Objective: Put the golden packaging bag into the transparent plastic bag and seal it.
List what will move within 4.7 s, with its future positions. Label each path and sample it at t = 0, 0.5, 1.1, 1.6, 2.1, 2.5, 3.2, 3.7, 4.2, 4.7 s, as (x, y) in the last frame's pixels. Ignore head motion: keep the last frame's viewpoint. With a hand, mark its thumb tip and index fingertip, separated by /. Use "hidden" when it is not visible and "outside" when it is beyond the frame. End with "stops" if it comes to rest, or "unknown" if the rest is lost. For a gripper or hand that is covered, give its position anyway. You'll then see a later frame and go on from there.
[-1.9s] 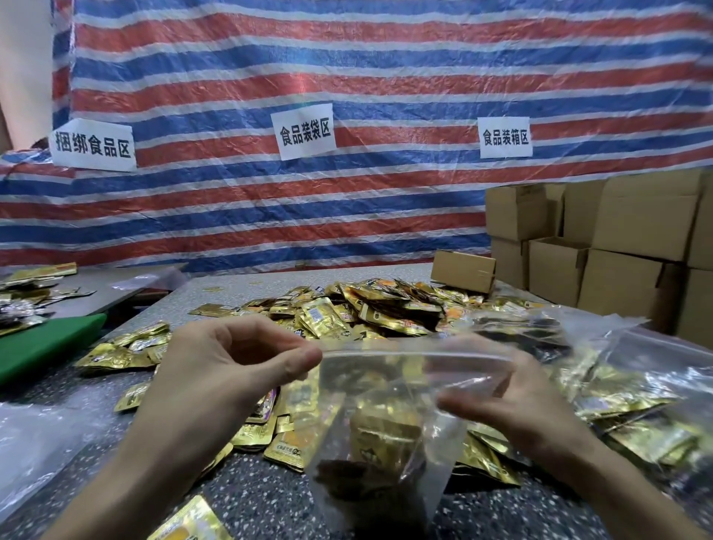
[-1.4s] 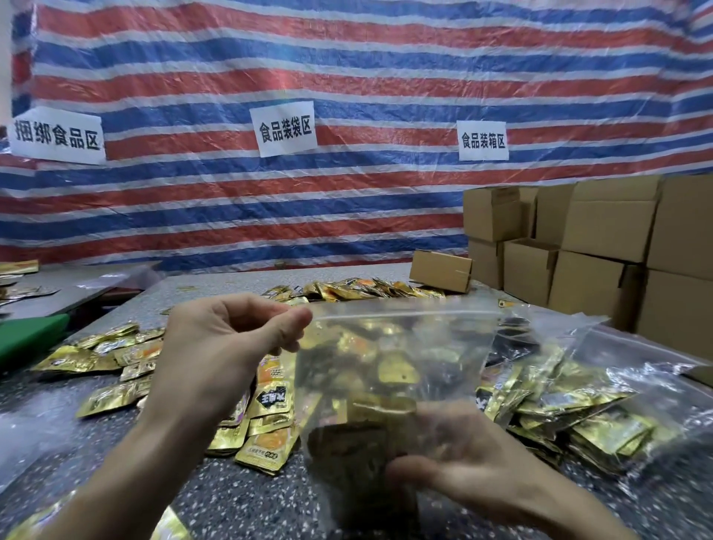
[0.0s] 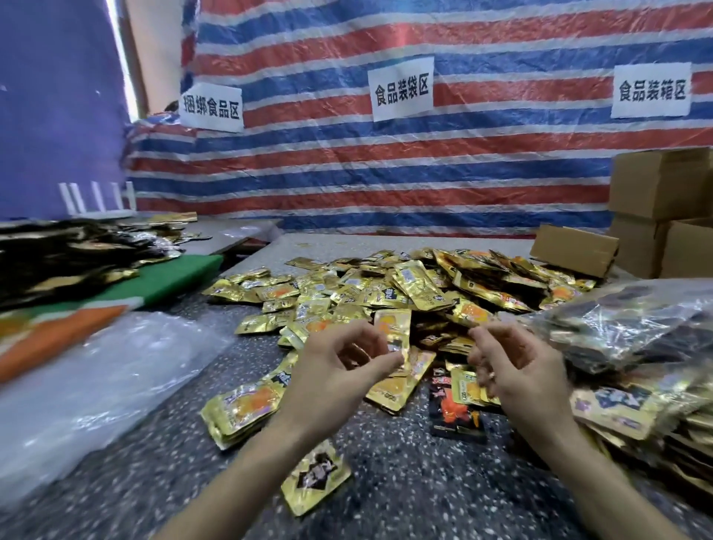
clear zip bag: hidden (140, 354) (283, 262) (483, 441) (483, 429) (455, 409) (481, 418) (482, 433) (493, 446) (495, 417)
bundle of gold snack packets: (251, 403) (251, 403) (251, 403) (251, 403) (251, 403) (251, 403) (272, 405) (380, 331) (582, 274) (517, 421)
left hand: (398, 356)/(387, 365) (192, 367)/(183, 359) (290, 285)/(295, 292) (430, 441)/(465, 424) (454, 437)/(469, 435) (427, 340)/(431, 364) (309, 401)/(282, 369) (384, 293)/(380, 271) (561, 260)/(532, 261) (542, 356)/(484, 328)
right hand: (475, 333)/(468, 340) (472, 360)/(464, 351) (498, 336)/(469, 352) (498, 359)/(504, 377) (495, 413)/(497, 429) (512, 394)/(535, 387) (516, 344)/(489, 324) (501, 343)/(476, 337) (506, 335)/(485, 332) (542, 314)/(506, 296)

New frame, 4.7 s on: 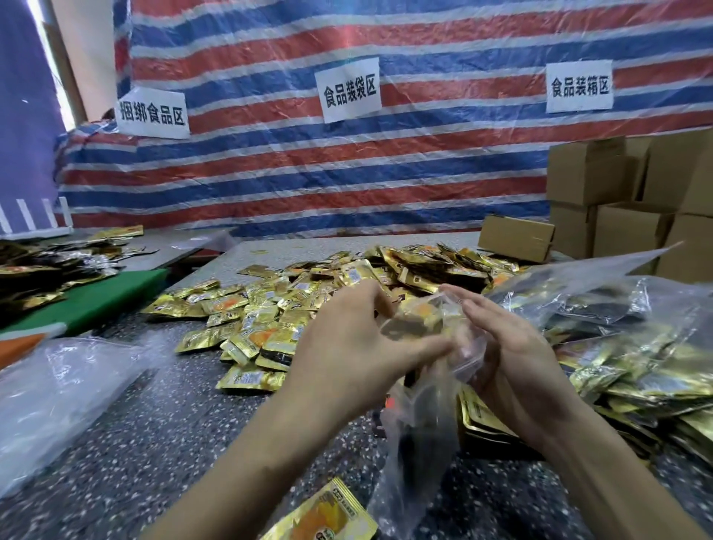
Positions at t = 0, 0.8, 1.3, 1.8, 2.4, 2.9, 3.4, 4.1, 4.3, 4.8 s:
clear zip bag: (423, 412) (433, 378) (423, 373) (424, 392) (406, 405) (399, 394) (398, 383) (400, 350) (400, 357) (392, 342)
bundle of gold snack packets: (421, 418) (413, 420) (423, 423) (429, 430) (441, 429) (447, 440) (437, 407) (390, 330) (387, 332) (373, 318)
bundle of gold snack packets: hidden (339, 329) (330, 299) (412, 233) (401, 280) (404, 346) (398, 389) (390, 386) (389, 390) (388, 384)
left hand: (453, 346)/(403, 324) (368, 343)/(319, 329) (339, 290)/(340, 288) (445, 267)/(438, 243) (430, 296)/(430, 293) (395, 353)/(395, 274) (372, 339)/(364, 348) (368, 265)/(350, 246) (354, 297)/(353, 298) (325, 242)/(328, 253)
right hand: (461, 303)/(430, 288) (488, 290)/(456, 263) (483, 292)/(453, 264) (472, 287)/(447, 263) (480, 298)/(444, 267) (474, 300)/(440, 269) (454, 308)/(447, 296) (479, 305)/(462, 303) (470, 301)/(462, 300) (462, 240)/(455, 259)

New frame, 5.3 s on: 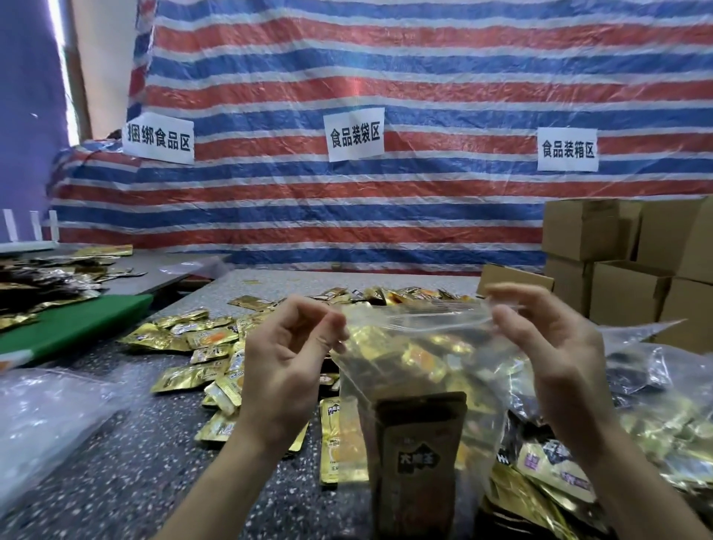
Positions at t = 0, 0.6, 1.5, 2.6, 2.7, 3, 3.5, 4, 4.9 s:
clear zip bag: (418, 412) (379, 438) (395, 446) (444, 438) (446, 438) (451, 437) (450, 438) (481, 365) (638, 371)
bundle of gold snack packets: (418, 401) (396, 409) (403, 406) (413, 406) (413, 403) (414, 403) (415, 404) hidden hidden
bundle of gold snack packets: (419, 468) (343, 486) (365, 502) (465, 506) (471, 504) (484, 505) (456, 505) (481, 397) (571, 398)
left hand: (341, 314)/(343, 326) (345, 317)/(346, 329) (342, 320)/(345, 334) (335, 321)/(338, 330) (335, 321)/(338, 331) (333, 319)/(336, 330) (334, 320)/(344, 327) (362, 332)/(365, 310) (407, 382)/(421, 368)
right hand: (488, 311)/(480, 296) (338, 318)/(349, 319) (401, 336)/(407, 342) (523, 343)/(515, 347) (528, 343)/(520, 348) (532, 341)/(534, 350) (491, 506)/(484, 378) (492, 366)/(488, 392) (506, 321)/(528, 365)

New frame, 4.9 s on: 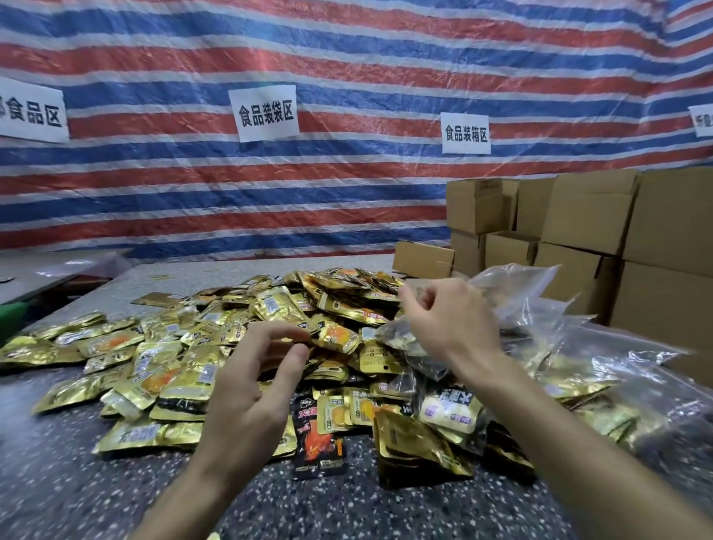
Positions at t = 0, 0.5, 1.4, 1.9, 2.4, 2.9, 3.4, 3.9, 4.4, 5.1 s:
clear zip bag: (485, 317) (456, 318) stops
bundle of gold snack packets: (429, 345) (444, 340) stops
clear zip bag with red line: hidden hidden outside (46, 281) (311, 379) (274, 452) (262, 456) (267, 429) (273, 395) (253, 439)
bundle of gold and black packets: (192, 381) (192, 381) (192, 381) (192, 381) (192, 381) (192, 381) (192, 381) (195, 370) (161, 382) (268, 341)
left hand: (305, 354)/(316, 339) (266, 353)/(263, 333) outside outside/(4, 308) (247, 462)/(283, 402) (276, 407)/(289, 443) (218, 387)/(215, 420) (235, 385)/(185, 354) (196, 358)/(163, 376) (257, 401)/(263, 338)
right hand: (399, 290)/(417, 325) (340, 396)/(342, 404) (341, 400)/(342, 405) (338, 395)/(344, 419) (313, 373)/(315, 391) (275, 460)/(309, 467) (346, 381)/(370, 380) (314, 357)/(321, 353) (319, 380)/(301, 375) (314, 396)/(317, 409)

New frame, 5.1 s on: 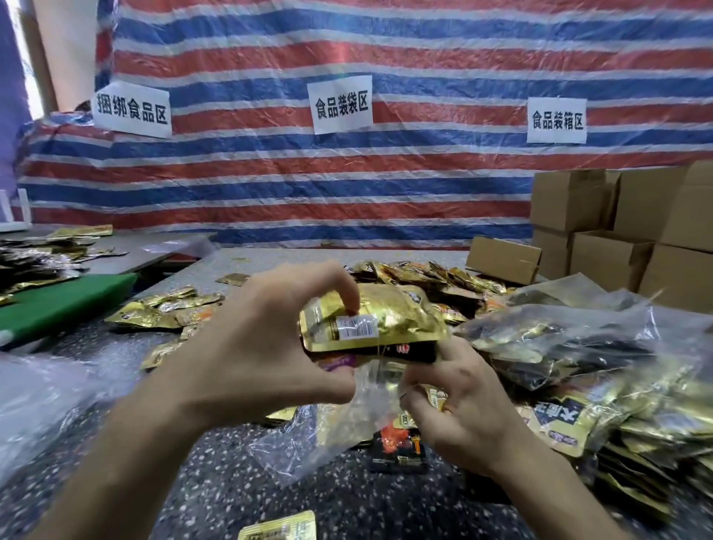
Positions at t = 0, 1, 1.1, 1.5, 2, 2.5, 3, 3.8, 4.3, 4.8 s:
clear zip bag with red line: (340, 423) (380, 445) (415, 443) (421, 450) (368, 438) (394, 416) (414, 432) (420, 441) (454, 438) (424, 416)
bundle of gold and black packets: (373, 323) (395, 324) (402, 373) (385, 407) (367, 450) (404, 449) (422, 460) (430, 477) (481, 500) (404, 457)
bundle of gold snack packets: hidden hidden hidden hidden hidden hidden (350, 326) (427, 324) (454, 367) (445, 447)
left hand: (362, 385)/(367, 320) (401, 367)/(416, 261) (409, 343)/(367, 311) (395, 390)/(387, 393) (347, 367)/(335, 349) (363, 310)/(365, 298) (358, 300)/(365, 288) (422, 288)/(430, 302) (436, 342)/(403, 359) (400, 318)/(380, 304)
right hand: (404, 388)/(403, 402) (435, 349)/(416, 355) (440, 349)/(415, 351) (434, 360)/(406, 361) (435, 356)/(417, 348) (456, 343)/(435, 322) (448, 341)/(443, 323) (446, 339)/(443, 325) (479, 321)/(485, 301) (480, 323)/(489, 323)

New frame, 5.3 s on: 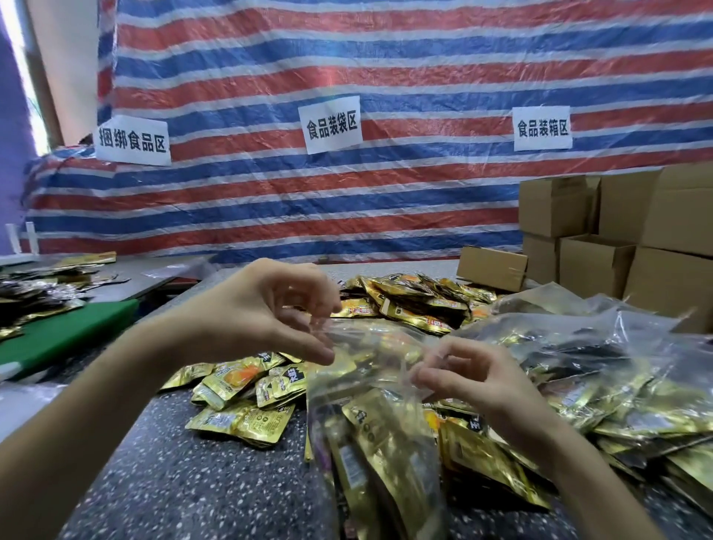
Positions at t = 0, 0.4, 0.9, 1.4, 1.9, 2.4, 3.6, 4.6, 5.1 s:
clear zip bag with red line: (373, 429) (376, 425) (365, 427) (367, 430) (379, 427) (393, 430) (362, 451) (350, 461) (356, 451)
bundle of gold and black packets: (349, 479) (348, 470) (327, 466) (326, 466) (338, 464) (350, 472) (324, 498) (309, 502) (317, 504)
bundle of gold snack packets: (392, 462) (398, 458) (389, 470) (388, 472) (408, 477) (421, 480) (393, 484) (382, 498) (393, 496)
left hand: (337, 364)/(323, 334) (291, 343)/(289, 342) (275, 342)/(290, 328) (281, 341)/(278, 353) (290, 337)/(283, 345) (300, 343)/(294, 349) (308, 340)/(300, 349) (328, 339)/(315, 352) (298, 335)/(293, 345)
right hand: (411, 377)/(422, 379) (446, 344)/(421, 341) (444, 334)/(427, 318) (445, 329)/(432, 334) (471, 342)/(447, 316) (454, 327)/(436, 332) (299, 344)/(307, 349) (320, 350)/(333, 348) (388, 342)/(397, 344)

